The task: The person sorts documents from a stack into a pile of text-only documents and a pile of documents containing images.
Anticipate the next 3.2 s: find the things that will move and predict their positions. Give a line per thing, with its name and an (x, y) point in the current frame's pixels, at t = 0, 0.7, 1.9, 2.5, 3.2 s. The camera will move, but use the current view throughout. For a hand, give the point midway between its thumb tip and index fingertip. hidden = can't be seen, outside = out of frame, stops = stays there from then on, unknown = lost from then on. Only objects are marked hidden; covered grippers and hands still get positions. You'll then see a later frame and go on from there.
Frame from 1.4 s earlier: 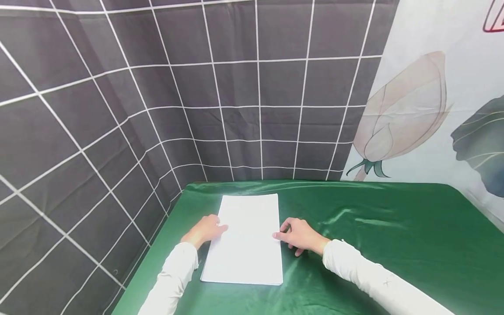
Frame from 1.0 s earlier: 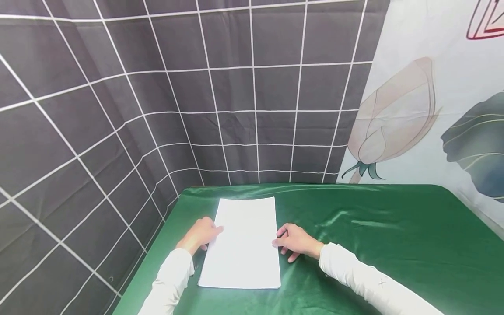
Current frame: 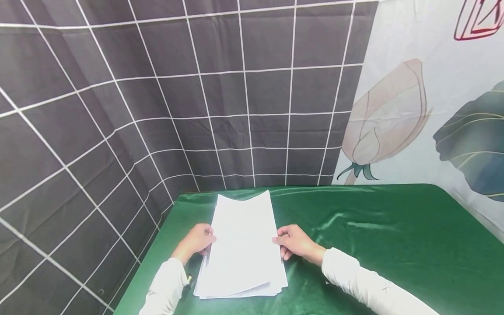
white text-only document: (244, 242) (251, 237) (260, 240) (259, 238) (276, 219)
left hand: (216, 240) (222, 236) (233, 234) (235, 224) (245, 216)
right hand: (276, 243) (284, 236) (292, 243) (291, 237) (306, 223)

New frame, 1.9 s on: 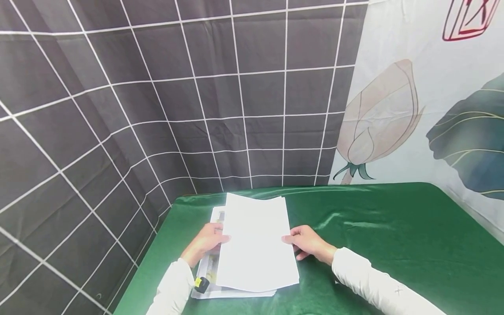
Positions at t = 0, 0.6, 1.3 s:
white text-only document: (257, 241) (256, 239) (272, 220)
left hand: (230, 235) (232, 226) (241, 217)
right hand: (289, 243) (288, 237) (302, 223)

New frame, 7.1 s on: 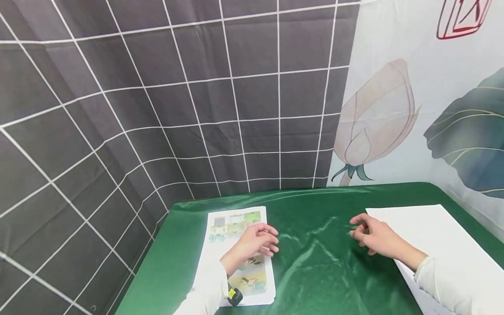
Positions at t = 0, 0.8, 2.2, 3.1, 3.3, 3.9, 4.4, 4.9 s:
sheet with colorful picture grids: (233, 248) (233, 248) (237, 252) (246, 244) (253, 238) (282, 227) (308, 231) (325, 238)
left hand: (279, 238) (250, 231) (208, 246) (214, 240) (220, 235) (250, 229) (274, 233) (288, 241)
right hand: (354, 231) (287, 236) (268, 255) (282, 244) (289, 237) (323, 225) (352, 234) (368, 241)

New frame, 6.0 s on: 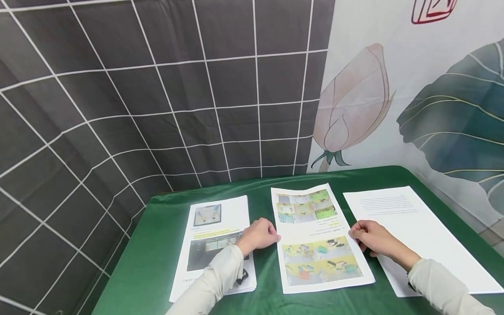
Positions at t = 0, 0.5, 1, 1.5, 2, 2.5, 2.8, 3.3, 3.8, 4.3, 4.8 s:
left hand: (280, 241) (280, 242) (280, 242) (280, 242) (279, 239) (273, 227) (264, 219) (233, 219) (207, 227) (181, 234) (182, 250)
right hand: (355, 236) (356, 239) (356, 239) (357, 240) (359, 237) (356, 224) (344, 221) (311, 220) (279, 223) (260, 235) (251, 249)

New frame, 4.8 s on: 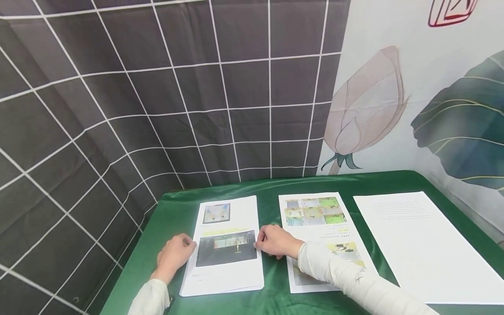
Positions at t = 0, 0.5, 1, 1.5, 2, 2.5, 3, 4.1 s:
sheet with dark photo: (226, 243) (227, 243) (227, 243) (228, 242) (231, 239) (236, 230) (254, 219) (308, 222)
left hand: (192, 246) (194, 246) (196, 247) (198, 245) (201, 244) (203, 237) (219, 227) (273, 228)
right hand: (260, 248) (262, 245) (261, 244) (262, 246) (265, 244) (273, 231) (294, 220) (349, 228)

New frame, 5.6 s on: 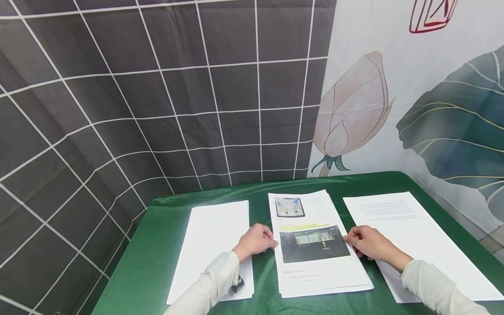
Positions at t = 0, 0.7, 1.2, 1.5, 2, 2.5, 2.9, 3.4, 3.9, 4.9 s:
left hand: (278, 246) (279, 246) (279, 246) (279, 246) (274, 239) (243, 220) (205, 224) (185, 234) (180, 240) (183, 248)
right hand: (351, 244) (353, 245) (353, 243) (354, 243) (353, 234) (323, 215) (294, 216) (267, 225) (255, 231) (249, 244)

